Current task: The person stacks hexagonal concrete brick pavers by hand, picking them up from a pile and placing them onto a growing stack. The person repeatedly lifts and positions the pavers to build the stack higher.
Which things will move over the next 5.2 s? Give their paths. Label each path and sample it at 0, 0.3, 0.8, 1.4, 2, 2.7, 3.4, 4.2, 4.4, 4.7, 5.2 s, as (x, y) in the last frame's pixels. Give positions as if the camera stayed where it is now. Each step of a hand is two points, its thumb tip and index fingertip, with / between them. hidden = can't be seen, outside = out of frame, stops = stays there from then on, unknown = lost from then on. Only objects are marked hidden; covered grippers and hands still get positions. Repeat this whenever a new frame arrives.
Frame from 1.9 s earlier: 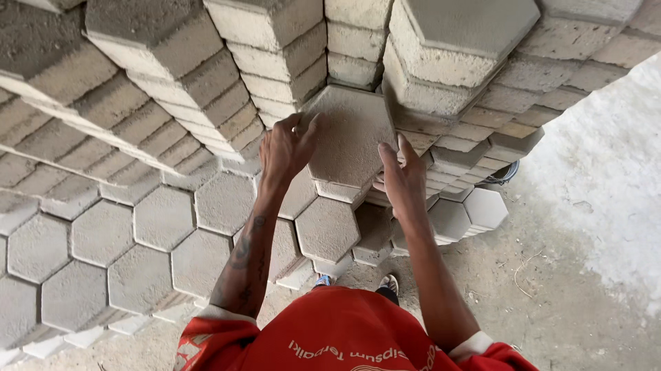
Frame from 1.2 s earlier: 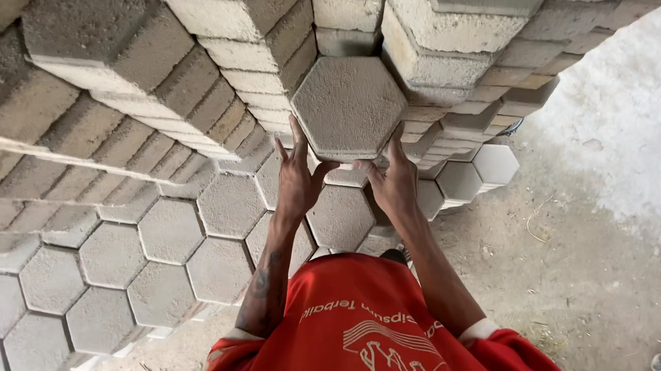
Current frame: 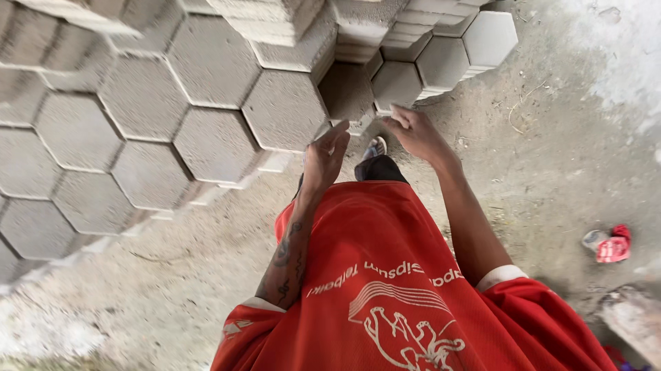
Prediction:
rough brownish hexagonal concrete paver: (346, 93) (346, 93) (342, 87) (352, 113) (381, 151) outside outside outside outside outside outside
left hand: (351, 137)/(351, 123) (358, 148)/(357, 141) (347, 129)/(343, 128) (341, 130)/(335, 137) (369, 155)/(351, 155) (170, 26)/outside (224, 11)/outside outside outside (255, 69)/(212, 31) (375, 139)/(371, 129)
right hand: (383, 119)/(390, 106) (390, 114)/(396, 110) (350, 87)/(366, 79) (358, 92)/(358, 76) (404, 128)/(411, 128) outside (226, 13)/outside outside outside (347, 103)/(350, 70) (416, 139)/(422, 119)

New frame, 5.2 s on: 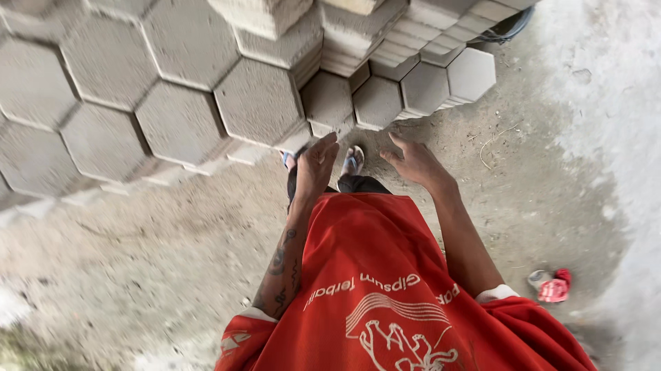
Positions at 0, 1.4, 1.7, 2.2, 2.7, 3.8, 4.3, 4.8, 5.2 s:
grey hexagonal concrete paver: (328, 100) (327, 110) (329, 113) (351, 170) (244, 59) outside outside hidden hidden
left hand: (340, 146)/(338, 135) (324, 133)/(314, 134) (326, 129)/(314, 131) (335, 185)/(316, 178) (128, 132)/(66, 50) outside unknown
right hand: (378, 153)/(389, 134) (334, 94)/(338, 79) (333, 99)/(341, 90) (372, 153)/(379, 140) (334, 124)/(383, 29) outside outside (253, 17)/outside (275, 108)/(297, 99)

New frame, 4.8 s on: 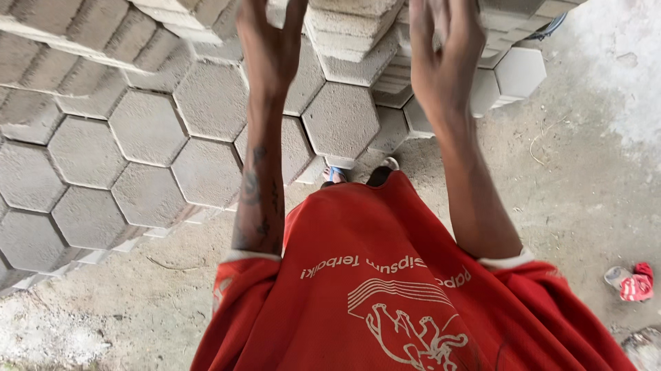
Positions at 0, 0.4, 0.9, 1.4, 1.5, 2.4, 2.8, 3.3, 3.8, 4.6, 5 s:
grey hexagonal concrete paver: (340, 121) (340, 121) (335, 122) (355, 145) (356, 144) (291, 103) (257, 56) (258, 47) (266, 42) (263, 22) (263, 22)
grey hexagonal concrete paver: hidden hidden hidden (337, 97) (337, 97) (337, 97) (337, 97) (337, 97) (337, 97) (337, 97) (352, 135)
left hand: (308, 9)/outside (312, 138)/(310, 127) (309, 142)/(310, 127) (346, 123)/(344, 101) (347, 122)/(344, 98) (255, 73)/(246, 69) (200, 33)/(201, 25) (206, 29)/(194, 9) (220, 47)/(222, 34) (327, 131)/(326, 133) (353, 128)/(354, 114)
right hand: (417, 24)/outside (370, 115)/(383, 106) (360, 113)/(372, 114) (359, 164)/(368, 166) (357, 165)/(369, 166) (287, 92)/(319, 91) (256, 45)/(287, 44) (268, 40)/(292, 29) (286, 48)/(289, 47) (367, 105)/(376, 107) (367, 142)/(375, 146)

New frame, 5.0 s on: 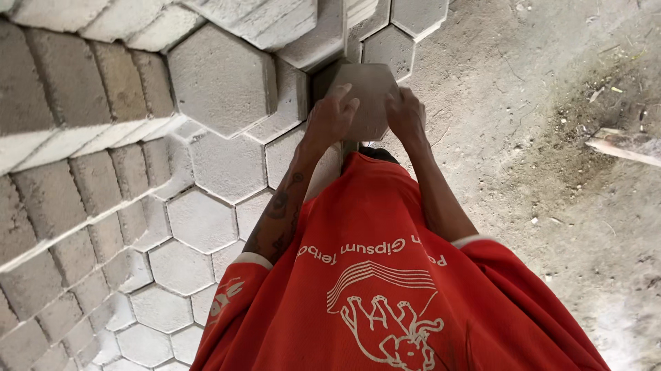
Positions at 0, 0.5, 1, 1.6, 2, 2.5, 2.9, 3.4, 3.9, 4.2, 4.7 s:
grey hexagonal concrete paver: (362, 101) (369, 105) (374, 108) (227, 113) (221, 113) (228, 94) (216, 80) (210, 73) (206, 77) stops
left hand: (358, 97)/(349, 81) (357, 87)/(338, 79) (352, 93)/(328, 81) (147, 137)/(153, 133) (198, 173)/(153, 139) (208, 153)/(183, 129) (196, 139)/(162, 114) (210, 149)/(173, 129) (296, 203)/(268, 188) (344, 195)/(336, 182) (377, 153)/(373, 150)
right hand: (381, 96)/(392, 91) (392, 113)/(402, 107) (401, 120)/(416, 107) (195, 126)/(220, 82) (202, 149)/(210, 85) (231, 139)/(205, 113) (222, 125)/(190, 106) (229, 136)/(199, 114) (346, 159)/(344, 140) (360, 141)/(363, 123) (346, 86)/(362, 87)

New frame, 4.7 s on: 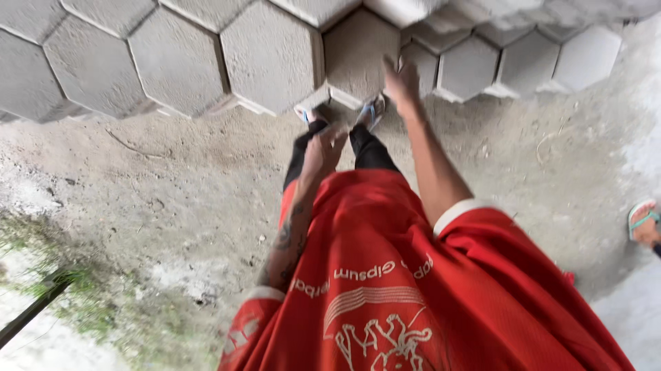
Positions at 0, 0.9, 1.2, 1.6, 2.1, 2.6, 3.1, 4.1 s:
grey hexagonal concrete paver: (360, 54) (362, 86) (369, 123) (347, 98) outside outside outside outside
left hand: (345, 136)/(342, 129) (344, 108)/(329, 104) (352, 131)/(330, 124) (290, 90)/(275, 71) outside (237, 32)/outside outside (216, 22)/outside
right hand: (384, 61)/(391, 77) (378, 71)/(391, 53) (384, 111)/(404, 96) (389, 110)/(427, 88) outside (247, 40)/outside outside (323, 36)/outside

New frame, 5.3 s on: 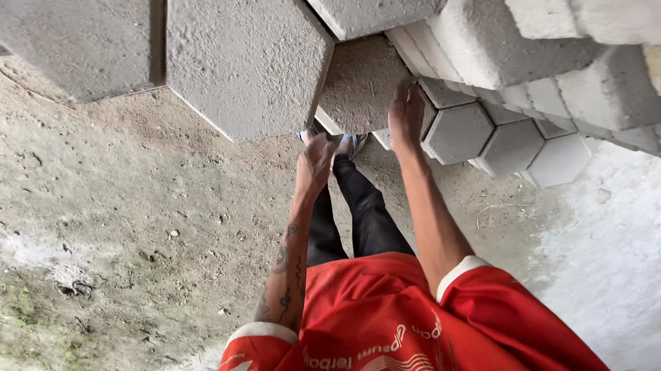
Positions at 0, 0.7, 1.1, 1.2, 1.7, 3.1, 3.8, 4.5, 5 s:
rough grey hexagonal concrete paver: (364, 85) (356, 112) (356, 136) (357, 152) (409, 257) hidden hidden hidden hidden
left hand: (333, 140)/(326, 133) (322, 130)/(313, 118) (327, 144)/(311, 134) (327, 160)/(311, 148) outside/(301, 285) unknown
right hand: (403, 79)/(406, 81) (381, 90)/(396, 82) (385, 134)/(397, 121) (387, 154)/(399, 140) outside/(550, 288) unknown

